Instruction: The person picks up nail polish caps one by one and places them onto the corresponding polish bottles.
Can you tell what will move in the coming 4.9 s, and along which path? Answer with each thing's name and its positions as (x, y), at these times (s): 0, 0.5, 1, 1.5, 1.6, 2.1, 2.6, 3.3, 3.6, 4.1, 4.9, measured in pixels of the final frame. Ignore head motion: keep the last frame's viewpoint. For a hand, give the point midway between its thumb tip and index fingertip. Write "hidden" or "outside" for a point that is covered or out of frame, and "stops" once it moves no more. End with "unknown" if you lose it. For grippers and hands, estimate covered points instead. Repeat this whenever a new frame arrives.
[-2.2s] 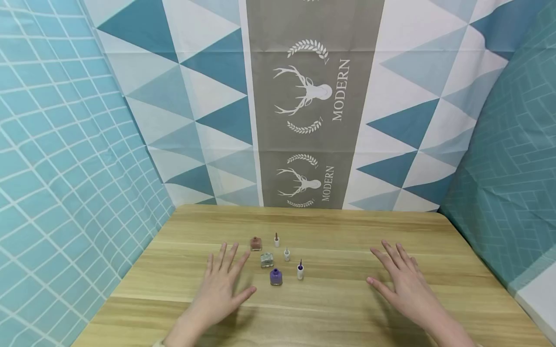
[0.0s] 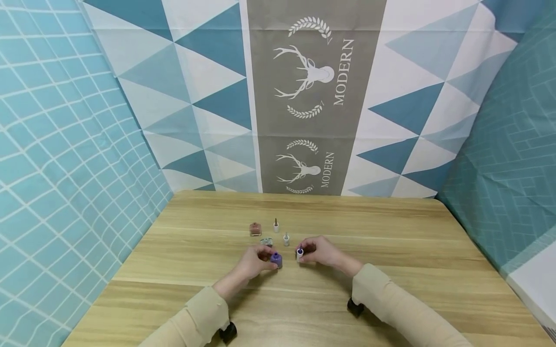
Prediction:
purple nail polish bottle: (276, 260) (278, 258) (280, 255) (286, 250) (288, 250) (297, 247) (305, 247) (310, 251) (312, 250) (315, 251) (318, 253)
white cap with purple brush: (300, 254) (307, 250) (320, 240) (333, 227) (336, 223) (345, 214) (348, 216) (353, 225) (352, 227) (348, 232) (343, 236)
left hand: (271, 264) (273, 262) (277, 259) (283, 254) (284, 254) (294, 250) (302, 250) (308, 253) (311, 254) (313, 253) (317, 255)
right hand: (293, 259) (300, 254) (312, 244) (326, 232) (329, 229) (341, 218) (346, 220) (347, 227) (346, 229) (341, 234) (335, 239)

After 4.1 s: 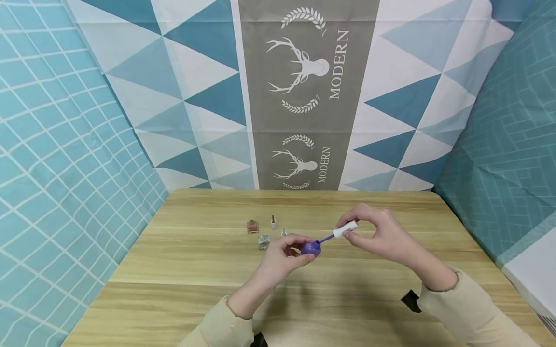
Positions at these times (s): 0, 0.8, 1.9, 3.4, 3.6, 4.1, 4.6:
white cap with purple brush: (345, 229) (340, 234) (325, 231) (321, 224) (321, 224) (318, 225) (321, 228)
right hand: (338, 232) (332, 237) (319, 234) (314, 227) stops

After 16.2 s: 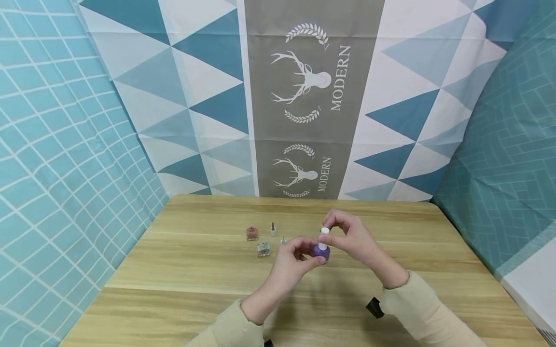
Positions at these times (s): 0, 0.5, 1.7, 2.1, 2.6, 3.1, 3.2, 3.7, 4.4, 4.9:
purple nail polish bottle: (321, 253) (323, 253) (323, 253) (324, 252) (326, 245) (346, 232) (350, 230) (360, 226) (363, 224) (364, 231)
white cap with purple brush: (324, 237) (323, 238) (325, 237) (325, 236) (329, 231) (350, 218) (354, 216) (364, 213) (368, 214) (368, 221)
left hand: (319, 253) (319, 253) (320, 252) (320, 251) (315, 242) (282, 236) (274, 236) (256, 240) (258, 246) (259, 250)
right hand: (318, 238) (315, 230) (317, 235) (317, 234) (323, 228) (343, 215) (347, 213) (359, 210) (363, 209) (364, 216)

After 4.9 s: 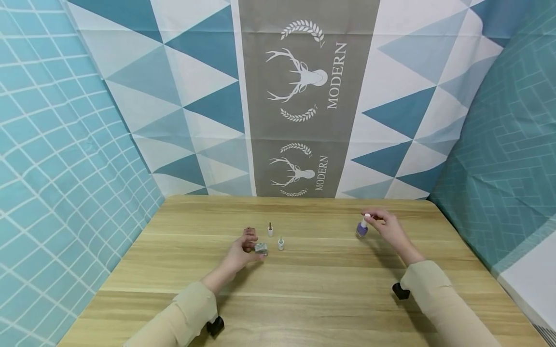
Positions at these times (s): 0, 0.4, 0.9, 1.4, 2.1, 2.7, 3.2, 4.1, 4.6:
right hand: (361, 215) (362, 218) (362, 215) (356, 208) (333, 206) (311, 214) (299, 222) (286, 236) (277, 243)

